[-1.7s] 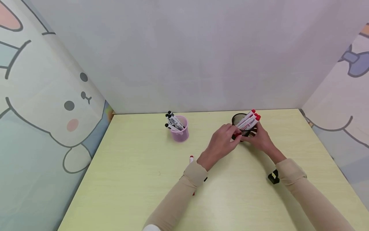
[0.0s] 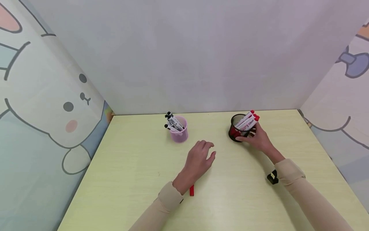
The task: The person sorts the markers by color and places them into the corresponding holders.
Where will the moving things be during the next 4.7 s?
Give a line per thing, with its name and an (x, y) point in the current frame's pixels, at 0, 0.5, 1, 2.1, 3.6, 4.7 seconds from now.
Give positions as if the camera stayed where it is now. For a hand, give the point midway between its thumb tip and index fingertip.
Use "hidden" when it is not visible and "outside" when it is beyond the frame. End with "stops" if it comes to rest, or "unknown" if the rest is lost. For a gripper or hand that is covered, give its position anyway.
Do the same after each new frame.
white marker with red cap: (191, 176) (191, 176) (191, 176) (191, 176) (197, 155) (206, 137)
left hand: (215, 151) (205, 156) (197, 161) (192, 167) (199, 148) (208, 133)

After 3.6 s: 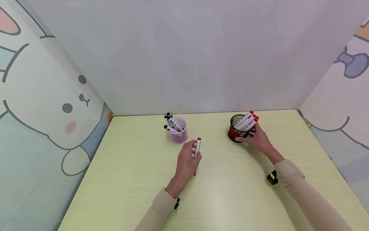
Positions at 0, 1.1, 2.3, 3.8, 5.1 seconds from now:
white marker with red cap: (197, 155) (205, 138) (219, 124) (242, 117) (246, 124)
left hand: (198, 148) (207, 134) (223, 119) (248, 114) (249, 124)

